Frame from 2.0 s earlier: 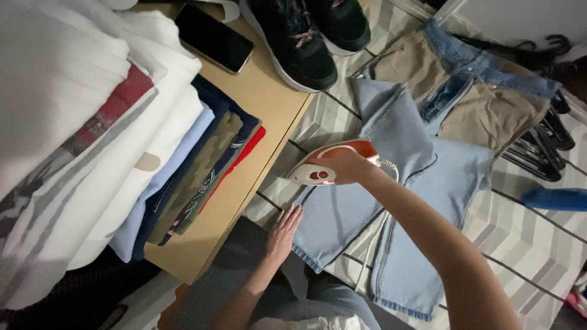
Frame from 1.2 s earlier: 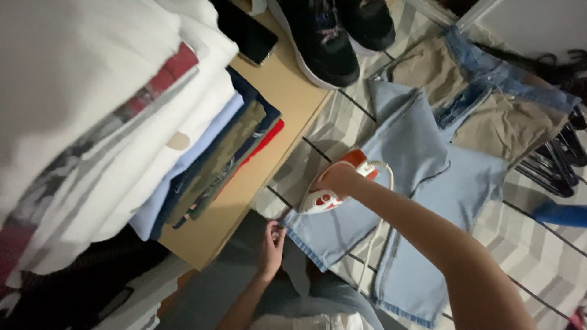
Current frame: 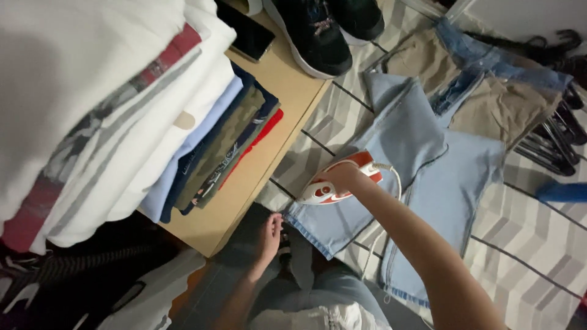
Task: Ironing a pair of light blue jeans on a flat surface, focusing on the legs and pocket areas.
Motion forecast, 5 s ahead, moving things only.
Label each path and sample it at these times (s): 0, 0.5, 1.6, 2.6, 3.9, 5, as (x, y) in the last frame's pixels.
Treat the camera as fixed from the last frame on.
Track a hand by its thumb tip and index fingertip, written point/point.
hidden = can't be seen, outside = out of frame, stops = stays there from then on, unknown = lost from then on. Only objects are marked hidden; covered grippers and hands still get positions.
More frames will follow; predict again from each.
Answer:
red and white iron: (339, 180) (343, 201) (357, 199) (352, 189) (486, 329) outside
light blue jeans: (438, 151) (438, 153) (440, 156) (438, 153) (404, 151) (404, 151)
left hand: (280, 218)/(281, 215) (287, 215)/(282, 213) (287, 217)/(282, 215) (287, 217)/(281, 216) (326, 236)/(328, 228) (366, 223)/(363, 208)
right hand: (340, 198)/(313, 179) (345, 220)/(319, 200) (361, 218)/(335, 203) (348, 202)/(327, 183) outside (577, 276)/outside

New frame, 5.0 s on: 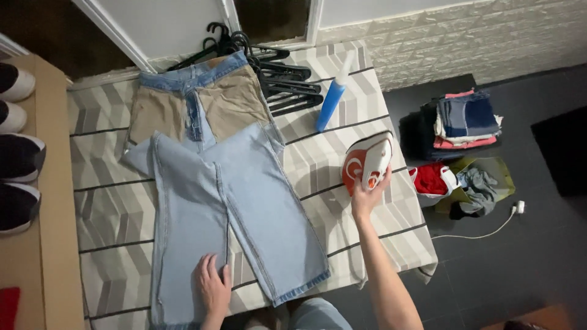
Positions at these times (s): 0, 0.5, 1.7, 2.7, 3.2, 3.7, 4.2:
red and white iron: (367, 163) (364, 191) stops
light blue jeans: (216, 174) (216, 174) (218, 189) (205, 180) (182, 195) (163, 211) (220, 266)
left hand: (226, 265)/(216, 255) (183, 279)/(165, 272) outside (215, 183)/(207, 180) (199, 154)/(193, 147) (97, 269)/(97, 253) outside
right hand: (359, 175)/(389, 165) (346, 231)/(366, 227) (344, 308)/(355, 301) (257, 218)/(248, 202) (227, 235)/(222, 229) (206, 229)/(206, 222) (243, 320)/(241, 301)

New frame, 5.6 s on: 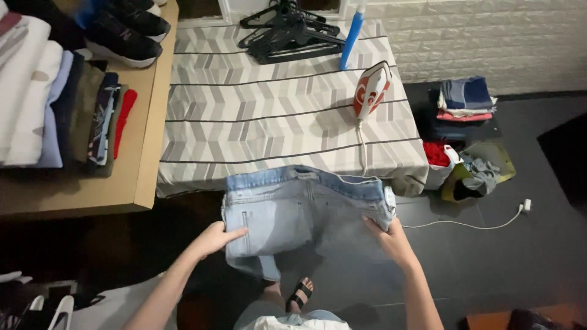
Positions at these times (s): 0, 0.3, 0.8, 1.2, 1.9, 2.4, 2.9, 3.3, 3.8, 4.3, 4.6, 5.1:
light blue jeans: (307, 218) (309, 222) (293, 221) (267, 184) (251, 46) (264, 66) (274, 97) (273, 102) (275, 110) (270, 104) (271, 106) (272, 117)
left hand: (251, 231)/(241, 235) (238, 211)/(228, 224) (210, 218)/(216, 216) (162, 175)/(167, 180) outside (190, 11)/(190, 19) (219, 64)/(211, 60) (214, 134)/(203, 134) (206, 168)/(201, 175) (186, 160)/(182, 166) (208, 169)/(201, 159) (295, 166)/(286, 173)
right hand: (368, 220)/(367, 198) (376, 224)/(375, 220) (367, 240)/(362, 235) (365, 173)/(362, 169) (356, 23)/(354, 24) (335, 30)/(334, 23) (323, 64)/(325, 57) (327, 109)/(334, 103) (257, 168)/(265, 166) (234, 177)/(237, 183) (280, 174)/(279, 173) (336, 163)/(343, 168)

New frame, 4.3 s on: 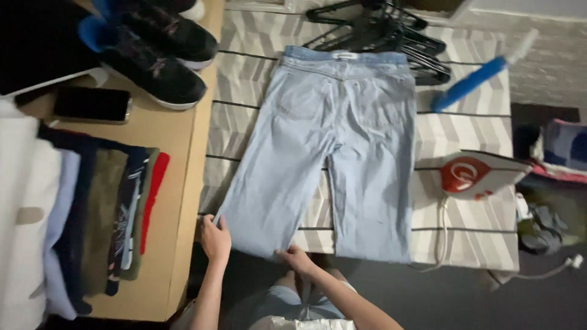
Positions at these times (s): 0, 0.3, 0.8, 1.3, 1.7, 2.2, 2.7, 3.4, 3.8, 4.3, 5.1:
red and white iron: (477, 176) (477, 176) (477, 176) (477, 176) (477, 176) (477, 176) (477, 176) (477, 176) (477, 176) (477, 173) (402, 235)
left hand: (221, 216)/(216, 220) (245, 231)/(239, 218) (345, 228)/(331, 225) (335, 246)/(328, 243) (334, 235)/(326, 227) (332, 209)/(319, 204) (338, 157)/(316, 152) (324, 179)/(313, 178) (337, 217)/(323, 212) (344, 255)/(337, 242) (297, 208)/(291, 187)
right hand: (276, 250)/(277, 249) (328, 243)/(327, 240) (396, 234)/(401, 237) (384, 233)/(389, 229) (379, 225)/(382, 225) (437, 271)/(440, 268) (460, 292)/(458, 290) (401, 208)/(402, 212) (432, 213)/(453, 214) (464, 192)/(468, 188) (397, 227)/(406, 214)

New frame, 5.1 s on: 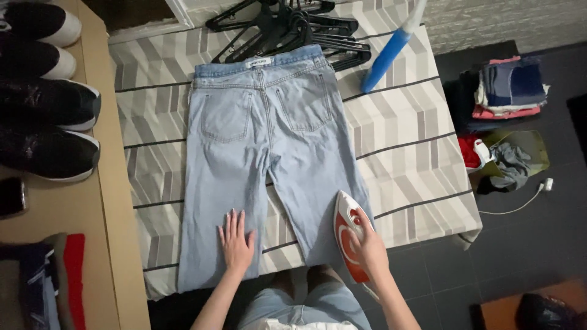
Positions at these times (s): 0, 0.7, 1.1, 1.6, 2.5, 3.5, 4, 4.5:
red and white iron: (354, 237) (327, 212) (313, 196) (309, 216) (324, 242) (345, 226) (330, 172) (296, 146)
left hand: (254, 231)/(242, 212) (255, 232)/(244, 213) (254, 233)/(244, 213) (255, 232)/(245, 213) (254, 232)/(244, 214) (253, 232)/(242, 213) (254, 231)/(242, 211) (249, 196)/(236, 179)
right hand: (349, 229)/(356, 210) (323, 207)/(327, 184) (306, 190)/(309, 167) (292, 215)/(294, 192) (310, 246)/(308, 220) (345, 215)/(358, 200) (327, 162)/(334, 145) (287, 145)/(291, 125)

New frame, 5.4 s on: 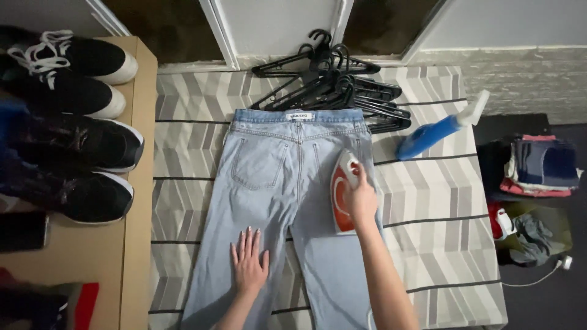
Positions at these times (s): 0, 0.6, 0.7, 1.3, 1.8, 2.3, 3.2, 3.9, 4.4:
red and white iron: (349, 192) (345, 200) (339, 217) (256, 223) (257, 187) (247, 179) (252, 183) (268, 202) (244, 254)
left hand: (268, 251)/(258, 231) (267, 252)/(257, 232) (267, 251)/(258, 231) (244, 280)/(234, 262) (244, 283)/(232, 264) (242, 284)/(232, 264) (243, 282)/(232, 263) (242, 284)/(231, 265) (212, 311)/(199, 298)
right hand: (346, 180)/(358, 166) (339, 187)/(350, 171) (329, 206)/(339, 190) (258, 215)/(271, 193) (260, 169)/(276, 155) (240, 162)/(250, 148) (247, 166)/(258, 150) (270, 183)/(289, 172) (235, 245)/(246, 223)

